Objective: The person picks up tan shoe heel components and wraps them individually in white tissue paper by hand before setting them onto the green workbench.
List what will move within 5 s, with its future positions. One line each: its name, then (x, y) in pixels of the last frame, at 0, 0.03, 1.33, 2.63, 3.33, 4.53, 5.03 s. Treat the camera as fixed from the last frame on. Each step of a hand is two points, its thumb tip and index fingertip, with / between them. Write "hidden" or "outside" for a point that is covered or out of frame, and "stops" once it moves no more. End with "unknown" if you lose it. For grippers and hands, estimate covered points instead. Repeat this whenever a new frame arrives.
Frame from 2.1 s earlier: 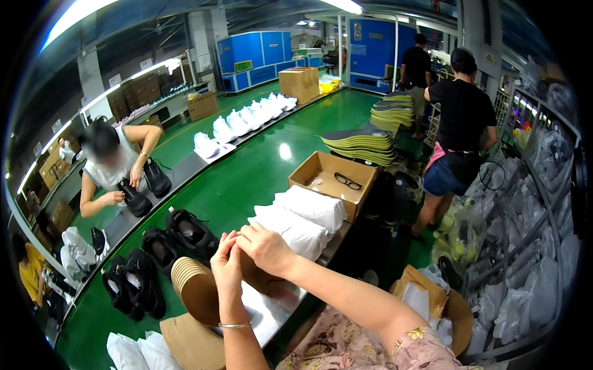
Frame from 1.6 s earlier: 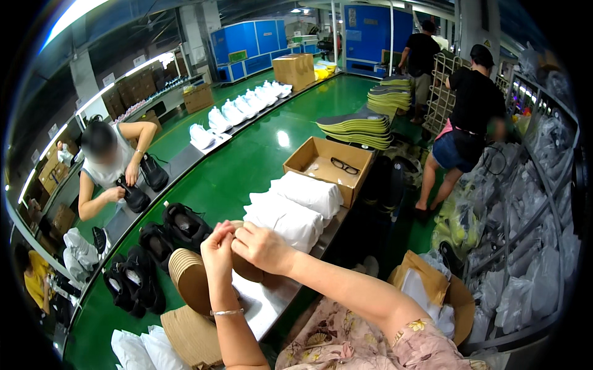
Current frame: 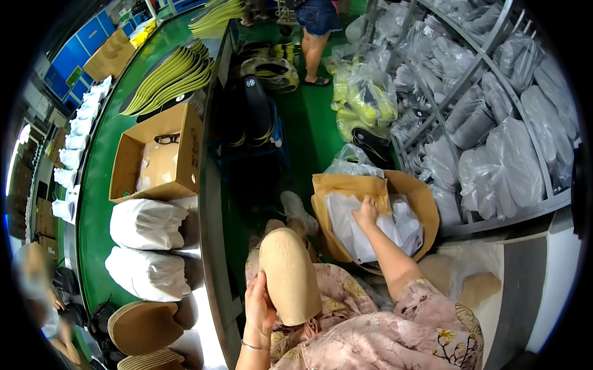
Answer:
tan molded cardboard shoe insert: (290, 276) (290, 275) (254, 273) (248, 267) hidden hidden hidden
white tissue paper sheet: (359, 228) (359, 228) (294, 282) (295, 365) (278, 294) (278, 288) (287, 270)
left hand: (261, 272)/(271, 271) (261, 271)/(271, 270) (239, 289)/(256, 283) (228, 283)/(236, 281) (259, 280)/(264, 267) (260, 288)/(267, 275) (264, 312)/(251, 302)
right hand: (353, 210)/(364, 201) (353, 209)/(362, 201) (285, 344)/(289, 336) (321, 356)/(292, 360) (260, 220)/(239, 197) (287, 300)/(264, 252) (292, 286)/(286, 238)

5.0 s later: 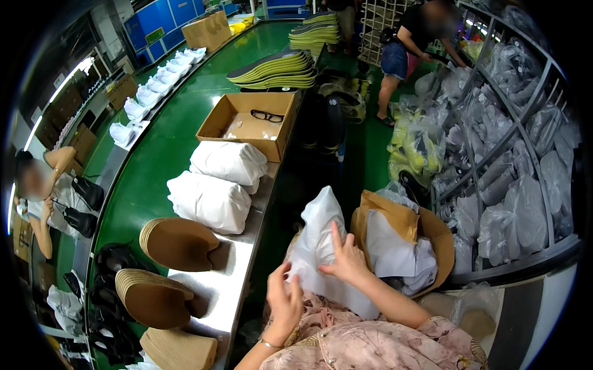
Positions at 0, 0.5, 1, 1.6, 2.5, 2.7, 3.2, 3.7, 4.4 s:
white tissue paper sheet: (324, 252) (314, 241) (306, 246) (313, 245) (312, 213) (313, 210) (310, 211) (312, 213) (315, 208)
left hand: (296, 277)/(287, 265) (292, 248)/(299, 242) (266, 260)/(309, 243) (282, 249)/(307, 238) (305, 223)/(324, 216) (303, 219)/(325, 208) (289, 220)/(326, 207) (289, 221)/(334, 208) (319, 242)/(329, 219)
right hand: (322, 269)/(335, 223) (330, 236)/(327, 217) (336, 236)/(315, 237) (343, 234)/(327, 232) (347, 251)/(357, 228) (351, 246)/(365, 236) (350, 241)/(347, 244) (338, 246)/(341, 233) (363, 230)/(345, 223)

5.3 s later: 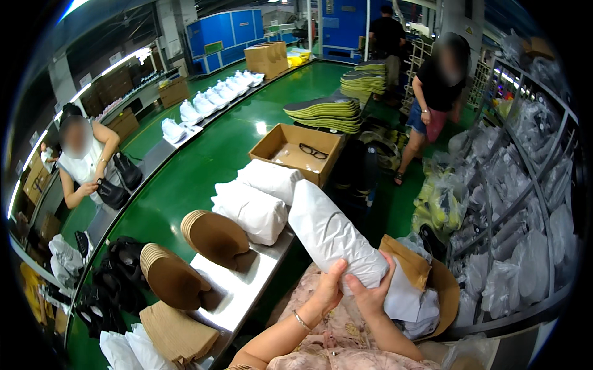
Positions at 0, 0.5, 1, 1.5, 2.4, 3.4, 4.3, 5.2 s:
white tissue paper sheet: (334, 236) (333, 262) (317, 259) (261, 188) (261, 208) stops
tan molded cardboard shoe insert: (220, 240) (220, 240) (220, 240) (220, 240) (220, 240) (227, 251) stops
left hand: (342, 261)/(348, 250) (300, 245)/(286, 228) (260, 222)/(280, 224) (254, 209)/(234, 206) (271, 240)/(247, 225) (207, 224)/(209, 218) (216, 230)/(214, 218) (220, 234)/(216, 218)
right hand: (347, 278)/(380, 252) (353, 294)/(371, 269) (335, 282)/(356, 243) (271, 199)/(292, 173) (271, 223)/(303, 194) (220, 225)/(216, 222) (229, 232)/(224, 230) (233, 237)/(227, 234)

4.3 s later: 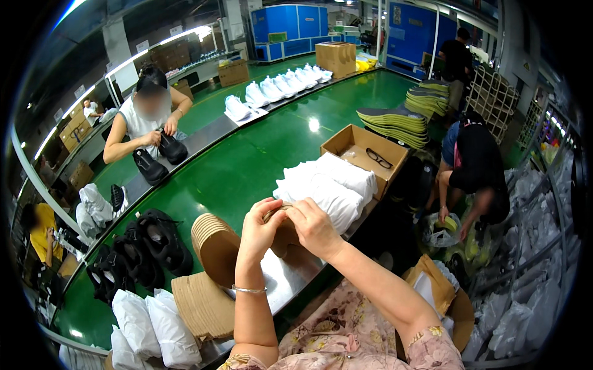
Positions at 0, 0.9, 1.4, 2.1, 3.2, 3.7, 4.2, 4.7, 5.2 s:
tan molded cardboard shoe insert: (287, 236) (290, 240) (293, 236) (319, 244) (382, 283) (371, 297) (375, 294) (371, 286) (353, 268)
white tissue paper sheet: hidden hidden hidden hidden (429, 305) (414, 321) (417, 319) (405, 281) (386, 291)
left hand: (281, 214)/(280, 203) (285, 219)/(283, 203) (280, 210)/(281, 201) (268, 221)/(265, 196) (369, 263)/(375, 268) (362, 276)/(364, 281) (367, 275)/(368, 280) (367, 279)/(366, 282) (350, 280)/(353, 281)
right hand: (297, 220)/(292, 217) (300, 225)/(296, 221) (294, 229)/(295, 228) (354, 221)/(347, 214) (444, 255)/(445, 249) (407, 290)/(405, 295) (411, 295)/(411, 298) (401, 308)/(399, 312) (338, 326)/(342, 326)

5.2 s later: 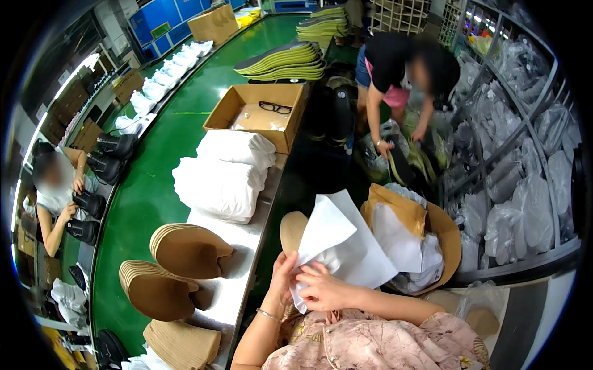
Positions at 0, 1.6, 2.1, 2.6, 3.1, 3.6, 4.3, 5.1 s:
tan molded cardboard shoe insert: (294, 236) (307, 202) (304, 202) (301, 202) hidden hidden hidden hidden
white tissue paper sheet: (341, 245) (337, 254) (334, 239) (359, 235) (334, 249) (321, 251) (345, 249) (349, 220)
left hand: (294, 252)/(300, 250) (308, 245)/(316, 238) (308, 239)/(315, 228) (308, 235)/(313, 220) (305, 236)/(309, 221) (301, 247)/(303, 235) (286, 243)/(284, 234) (309, 245)/(304, 232)
right hand: (306, 303)/(311, 300) (318, 204)/(310, 207) (305, 218)/(300, 196) (310, 213)/(317, 195) (306, 222)/(303, 194) (301, 244)/(311, 194) (320, 238)/(324, 202) (316, 233)/(309, 190)

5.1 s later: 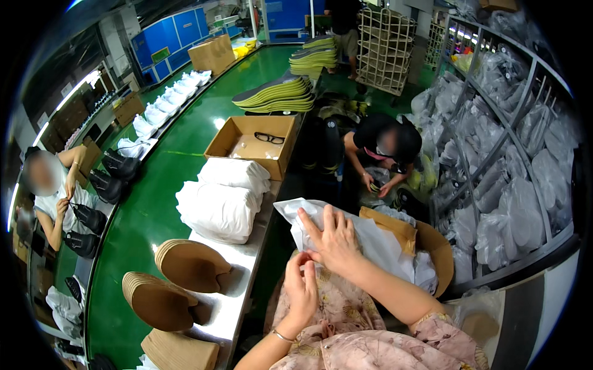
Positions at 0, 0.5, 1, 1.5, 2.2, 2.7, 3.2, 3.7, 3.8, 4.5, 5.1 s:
white tissue paper sheet: (338, 236) (301, 237) (306, 257) (308, 255) (314, 256) (292, 238) (286, 235) (270, 239) (269, 240) (274, 246) (273, 245)
left hand: (302, 261)/(298, 250) (289, 249)/(290, 236) (274, 262)/(292, 239) (265, 261)/(299, 239) (298, 276)/(313, 250) (278, 250)/(291, 231) (244, 236)/(270, 209) (240, 252)/(260, 217) (240, 254)/(260, 218) (244, 261)/(274, 221) (247, 265)/(279, 224)
right hand: (309, 251)/(301, 210) (302, 239)/(304, 205) (330, 238)/(319, 242) (334, 241)/(323, 242) (333, 241)/(325, 228) (328, 278)/(333, 237) (345, 250)/(344, 242) (325, 250)/(315, 239) (326, 255)/(315, 243) (317, 264)/(323, 243) (336, 263)/(315, 246)

